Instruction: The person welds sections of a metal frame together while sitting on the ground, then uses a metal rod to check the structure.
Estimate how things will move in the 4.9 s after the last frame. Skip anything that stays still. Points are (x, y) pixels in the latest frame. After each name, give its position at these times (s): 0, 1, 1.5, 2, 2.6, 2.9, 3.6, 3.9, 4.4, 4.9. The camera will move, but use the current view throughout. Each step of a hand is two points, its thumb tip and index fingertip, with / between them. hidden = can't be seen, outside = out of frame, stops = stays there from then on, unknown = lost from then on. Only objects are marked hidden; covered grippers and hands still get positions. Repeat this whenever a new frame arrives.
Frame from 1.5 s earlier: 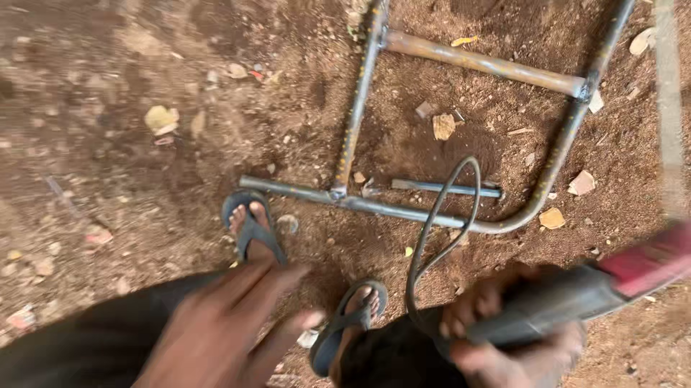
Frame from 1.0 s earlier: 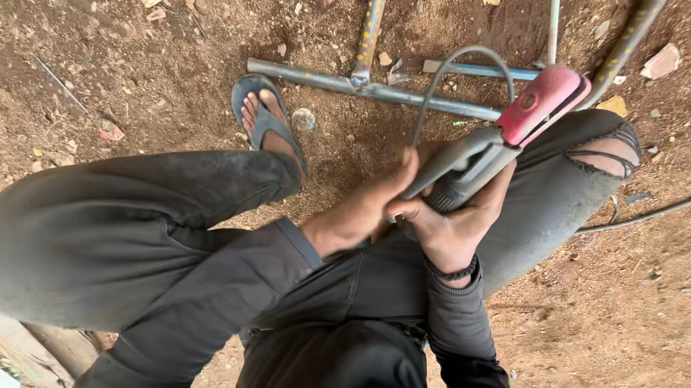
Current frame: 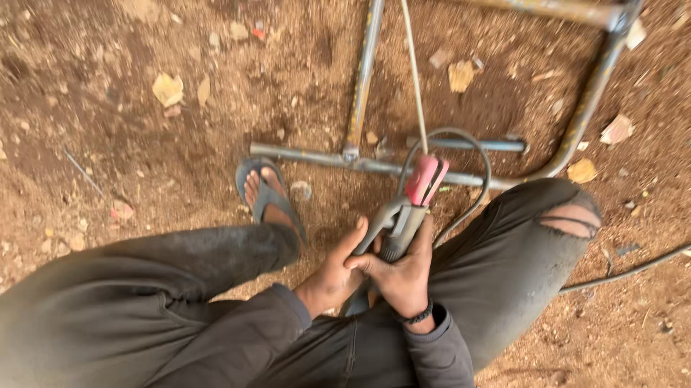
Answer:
red and black electrode holder with welding rod: (410, 212) (450, 206) (428, 199) (430, 189) (418, 198) (413, 201) (413, 204) (423, 204) (447, 196) (415, 199)
left hand: (358, 218)/(375, 244) (352, 207)/(409, 204) (362, 198)/(400, 191) (371, 217)/(415, 192) (364, 216)/(404, 197) (348, 219)/(399, 199) (360, 225)/(392, 229) (352, 224)/(404, 204) (339, 188)/(382, 186) (363, 209)/(401, 199)
right hand: (348, 257)/(393, 217) (394, 263)/(426, 209) (372, 258)/(418, 213) (379, 240)/(426, 194) (355, 248)/(406, 204) (351, 253)/(402, 209) (345, 250)/(393, 203) (368, 251)/(406, 214) (388, 261)/(422, 199) (355, 248)/(397, 202)

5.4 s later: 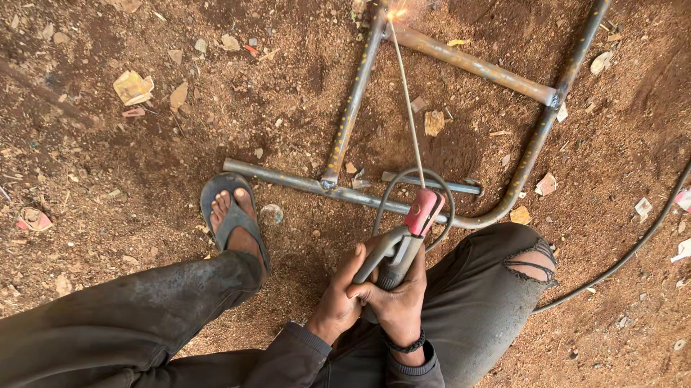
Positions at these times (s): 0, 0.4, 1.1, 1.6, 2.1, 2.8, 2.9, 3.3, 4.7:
left hand: (357, 246)/(380, 260) (355, 247)/(374, 262) (358, 253)/(393, 244) (354, 247)/(370, 271) (356, 253)/(388, 250) (353, 252)/(365, 279) (357, 253)/(375, 271) (355, 245)/(382, 249) (354, 243)/(382, 237)

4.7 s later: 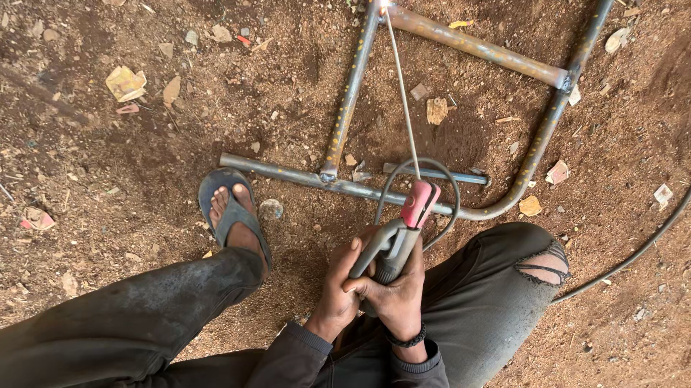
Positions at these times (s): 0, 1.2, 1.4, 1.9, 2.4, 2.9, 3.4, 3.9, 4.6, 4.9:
red and black electrode holder with welding rod: (405, 231) (399, 236) (410, 253) (397, 230) (406, 243) (395, 232) (402, 228) (396, 227) (400, 219) (396, 224)
left hand: (353, 243)/(383, 236) (351, 248)/(381, 246) (355, 251)/(385, 248) (348, 241)/(369, 260) (353, 246)/(384, 249) (349, 245)/(378, 243) (352, 234)/(380, 228) (351, 238)/(379, 235) (347, 229)/(376, 224) (344, 235)/(375, 235)
right hand: (347, 287)/(384, 234) (346, 293)/(383, 237) (347, 294)/(397, 243) (343, 286)/(380, 236) (344, 291)/(390, 239) (342, 287)/(378, 237) (341, 277)/(385, 232) (346, 282)/(380, 233) (341, 270)/(381, 226) (341, 276)/(377, 230)

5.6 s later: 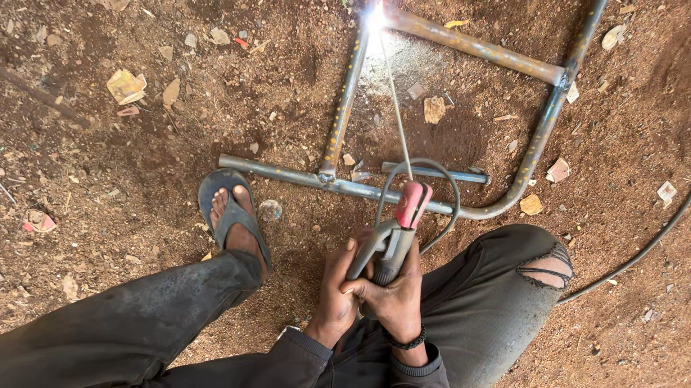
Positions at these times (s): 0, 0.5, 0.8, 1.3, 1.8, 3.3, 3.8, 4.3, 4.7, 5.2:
left hand: (348, 243)/(378, 234) (343, 231)/(375, 228) (341, 235)/(374, 239) (342, 240)/(375, 252) (342, 237)/(376, 242) (341, 235)/(378, 243) (341, 237)/(380, 228) (342, 237)/(380, 230) (339, 237)/(374, 228) (339, 239)/(375, 235)
right hand: (344, 287)/(380, 237) (341, 271)/(380, 226) (341, 277)/(379, 228) (346, 279)/(393, 228) (344, 281)/(383, 230) (342, 279)/(381, 228) (340, 277)/(384, 229) (341, 282)/(379, 234) (339, 280)/(379, 229) (341, 283)/(385, 228)

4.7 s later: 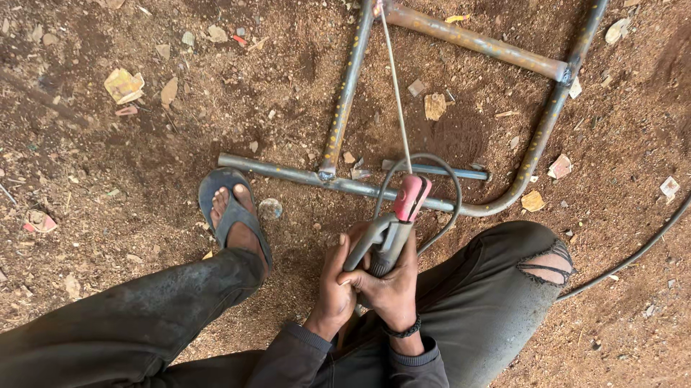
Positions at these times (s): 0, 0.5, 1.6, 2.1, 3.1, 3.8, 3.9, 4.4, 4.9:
red and black electrode holder with welding rod: (397, 225) (401, 230) (392, 222) (394, 224) (396, 225) (469, 235) (484, 232) (415, 226) (403, 228)
left hand: (340, 236)/(375, 226) (340, 238)/(376, 234) (337, 236)/(372, 226) (338, 237)/(374, 230) (324, 222)/(363, 223) (314, 222)/(356, 217) (334, 233)/(377, 221) (354, 240)/(391, 229) (345, 245)/(379, 235)
right hand: (340, 278)/(380, 228) (342, 281)/(386, 226) (337, 277)/(375, 229) (342, 281)/(377, 228) (357, 273)/(398, 225) (381, 286)/(424, 234) (407, 279)/(441, 232) (353, 274)/(394, 229) (347, 278)/(388, 230)

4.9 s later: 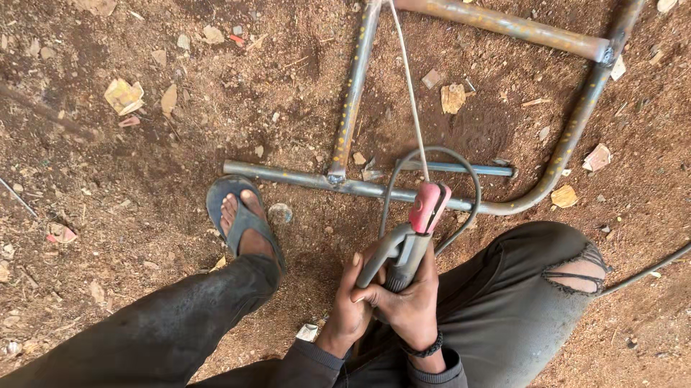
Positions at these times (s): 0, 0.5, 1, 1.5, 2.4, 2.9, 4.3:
red and black electrode holder with welding rod: (413, 237) (412, 240) (412, 236) (407, 233) (403, 232) (403, 232) (425, 220)
left hand: (353, 254)/(390, 243) (352, 257)/(390, 252) (350, 251)/(388, 246) (348, 251)/(376, 268) (346, 251)/(377, 260) (346, 252)/(373, 275) (361, 243)/(395, 230)
right hand: (354, 292)/(397, 240) (355, 298)/(394, 243) (352, 290)/(395, 238) (350, 292)/(394, 233) (346, 290)/(386, 238) (347, 291)/(386, 237) (357, 276)/(397, 230)

